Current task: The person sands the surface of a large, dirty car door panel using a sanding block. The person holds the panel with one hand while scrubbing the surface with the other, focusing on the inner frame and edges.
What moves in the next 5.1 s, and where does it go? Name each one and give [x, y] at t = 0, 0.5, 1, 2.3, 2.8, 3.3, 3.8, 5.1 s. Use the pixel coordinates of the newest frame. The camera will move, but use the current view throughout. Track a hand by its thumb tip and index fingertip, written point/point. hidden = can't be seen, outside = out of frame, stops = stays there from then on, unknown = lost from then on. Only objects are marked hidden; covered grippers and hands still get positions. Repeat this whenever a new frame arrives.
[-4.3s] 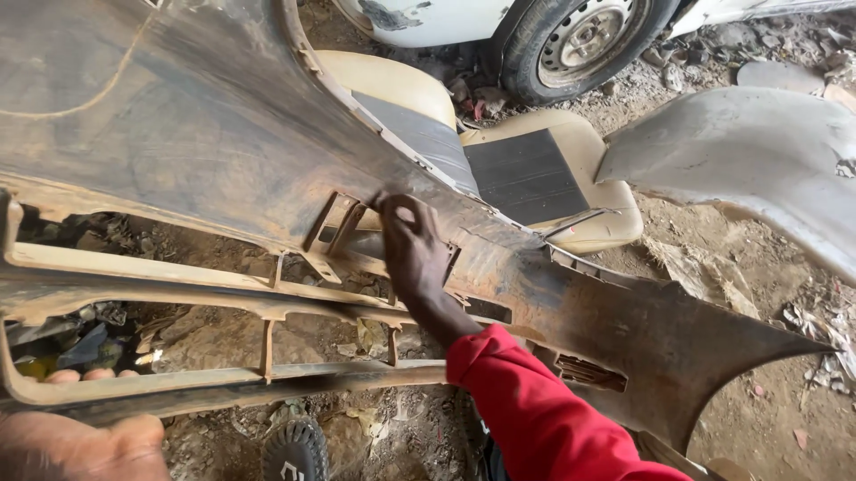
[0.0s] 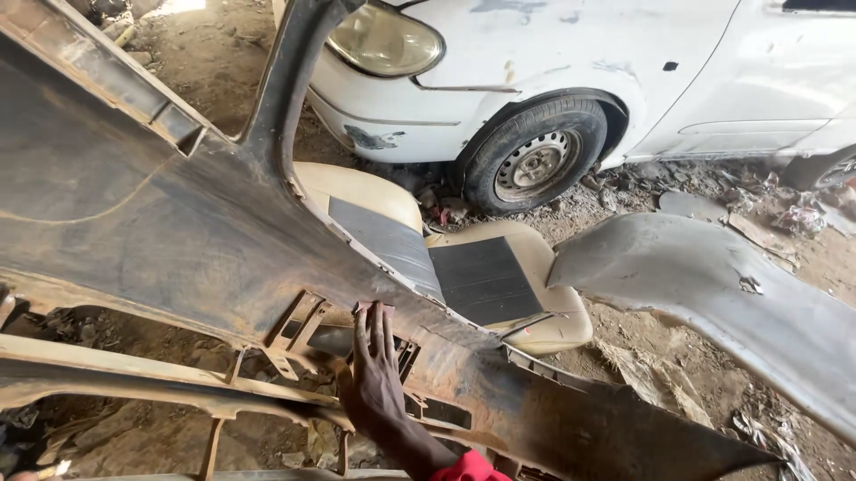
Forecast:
large dirty car bumper panel: hidden hidden [266, 306] [216, 323] [197, 323] stops
small reddish-brown sanding pad: [364, 309] [364, 310] [387, 310] [339, 290] [297, 288] [272, 315] [270, 316] [262, 316]
right hand: [335, 355]/[361, 303] [355, 374]/[360, 311] [377, 358]/[393, 305] [329, 322]/[327, 297] [294, 322]/[294, 293] [306, 332]/[306, 300] [278, 365]/[281, 325] [227, 387]/[236, 330]

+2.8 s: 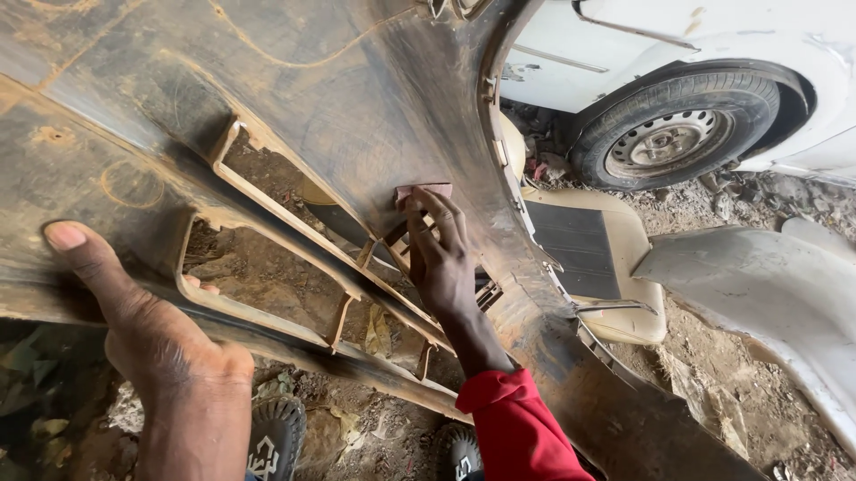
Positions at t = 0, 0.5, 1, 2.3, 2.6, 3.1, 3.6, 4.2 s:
small reddish-brown sanding pad: [423, 194] [399, 212] [406, 212] [406, 209] [413, 207] [407, 209] [406, 214] [401, 215]
left hand: [15, 217]/[99, 231] [22, 217]/[99, 227] [28, 214]/[103, 224] [49, 215]/[105, 214] [17, 205]/[93, 207] [58, 220]/[111, 213] [69, 238]/[111, 222] [57, 251]/[101, 227]
right hand: [411, 226]/[418, 198] [426, 239]/[434, 208] [402, 261]/[413, 224] [362, 264]/[379, 215] [378, 258]/[395, 208] [385, 261]/[403, 209] [383, 267]/[402, 213] [392, 244]/[417, 196]

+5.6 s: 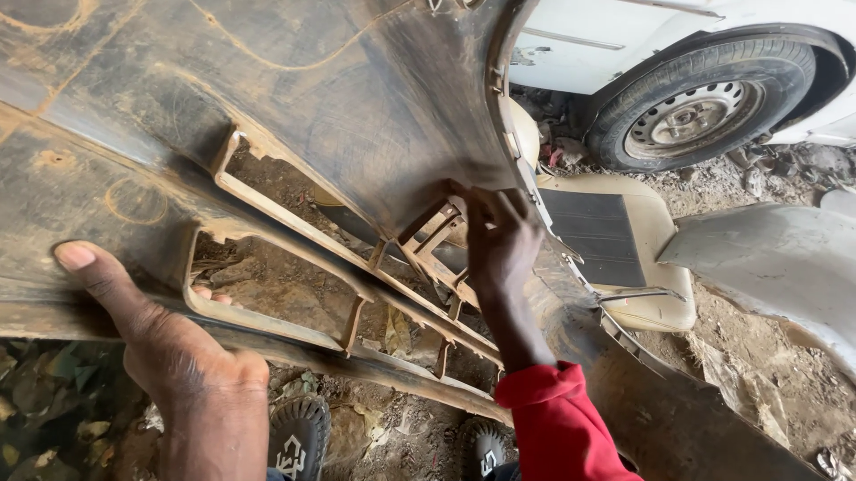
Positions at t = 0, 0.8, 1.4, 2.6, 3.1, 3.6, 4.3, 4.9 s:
large dirty car bumper panel: [374, 191] [387, 191] [383, 194] [401, 201] [396, 195] [396, 180] [412, 191] [413, 194]
small reddish-brown sanding pad: [452, 191] [449, 200] [442, 195] [435, 197] [421, 193] [410, 192] [469, 165] [458, 196]
left hand: [36, 241]/[121, 235] [58, 246]/[129, 237] [42, 243]/[108, 230] [114, 263]/[122, 233] [102, 258]/[118, 230] [100, 260]/[104, 231] [113, 261]/[152, 276] [117, 272]/[147, 270]
right hand: [452, 201]/[464, 189] [464, 196]/[474, 188] [451, 200]/[467, 189] [442, 201]/[436, 192] [424, 197]/[431, 182] [418, 200]/[423, 187] [472, 179]/[485, 171] [468, 197]/[468, 203]

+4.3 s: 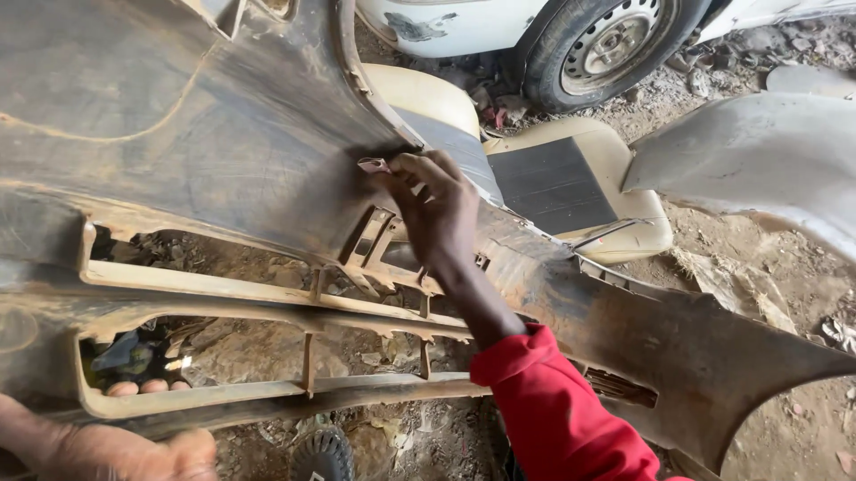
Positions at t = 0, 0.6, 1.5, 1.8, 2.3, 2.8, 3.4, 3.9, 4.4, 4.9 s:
large dirty car bumper panel: [318, 211] [322, 214] [325, 214] [332, 217] [307, 224] [289, 231] [314, 213] [319, 217] stops
small reddish-brown sanding pad: [373, 166] [378, 198] [397, 249] [381, 260] [389, 262] [386, 256] [411, 213] [404, 212] [439, 233] [448, 234]
left hand: outside/[59, 388] outside/[55, 383] [99, 375]/[47, 384] [105, 345]/[79, 341] outside/[16, 360] outside outside/[38, 369] [60, 329]/[94, 352] [68, 341]/[92, 355] [163, 377]/[117, 378]
right hand: [381, 178]/[391, 166] [387, 196]/[392, 201] [411, 247]/[402, 236] [418, 250]/[405, 247] [389, 259]/[383, 248] [389, 270]/[382, 245] [419, 212]/[416, 210] [406, 208]/[403, 208] [412, 210]/[404, 207] [450, 230]/[445, 229]

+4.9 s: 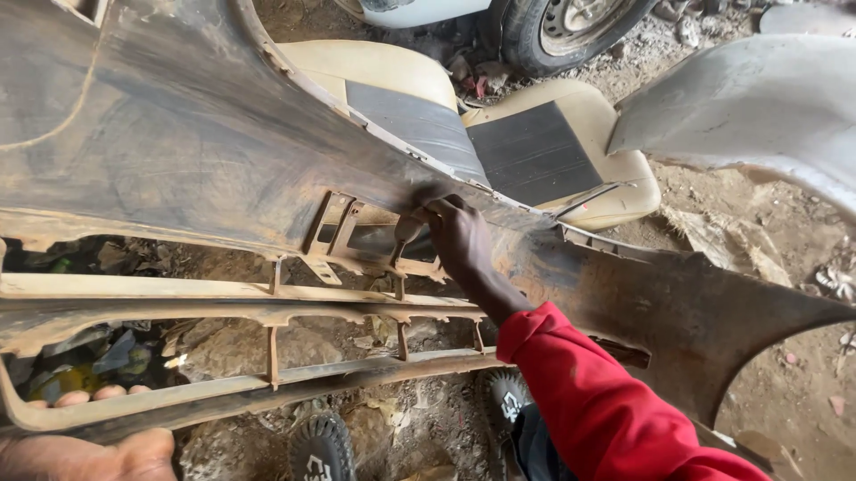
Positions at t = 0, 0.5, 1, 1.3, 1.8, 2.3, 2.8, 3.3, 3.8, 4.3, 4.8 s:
small reddish-brown sanding pad: [420, 214] [426, 211] [430, 216] [402, 259] [403, 257] [346, 254] [349, 253] [353, 249] [376, 258] [386, 254] [369, 251]
left hand: [125, 377]/[81, 381] [56, 372]/[79, 380] [96, 406]/[68, 403] [111, 418]/[69, 401] [125, 416]/[69, 400] [42, 411]/[36, 420] [72, 411]/[46, 414] [124, 405]/[51, 404] [108, 392]/[44, 407] [55, 378]/[42, 408] [4, 381]/[52, 410]
right hand: [422, 209]/[418, 209] [423, 205]/[422, 213] [433, 214]/[435, 232] [403, 248]/[404, 251] [413, 255]/[415, 264] [365, 251]/[368, 253] [361, 246]/[367, 255] [361, 250]/[374, 256] [377, 248]/[384, 259] [382, 252]/[388, 255] [383, 250]/[395, 261]

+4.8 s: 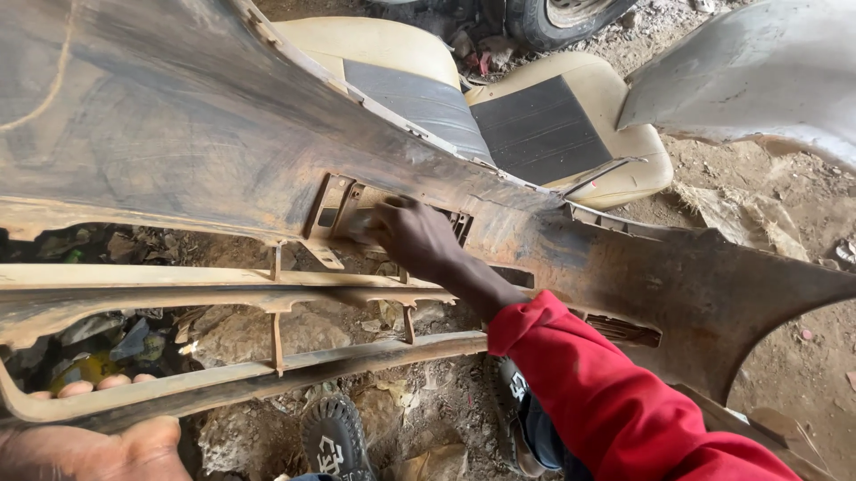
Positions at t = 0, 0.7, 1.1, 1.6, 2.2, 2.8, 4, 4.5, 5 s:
large dirty car bumper panel: [281, 190] [274, 187] [254, 189] [245, 193] [231, 196] [242, 194] [259, 188] stops
small reddish-brown sanding pad: [365, 230] [395, 241] [390, 238] [347, 239] [344, 249] [351, 259] [337, 243] [345, 234] [343, 227]
left hand: outside/[46, 404] [124, 384]/[51, 402] [16, 356]/outside outside outside outside outside/[34, 405] outside/[30, 404] outside/[12, 403]
right hand: [380, 228]/[393, 239] [399, 226]/[405, 229] [376, 242]/[376, 248] [358, 246]/[345, 230] [361, 248]/[345, 247] [354, 250]/[353, 262] [344, 245]/[333, 241] [344, 225]/[342, 229] [347, 218]/[348, 226]

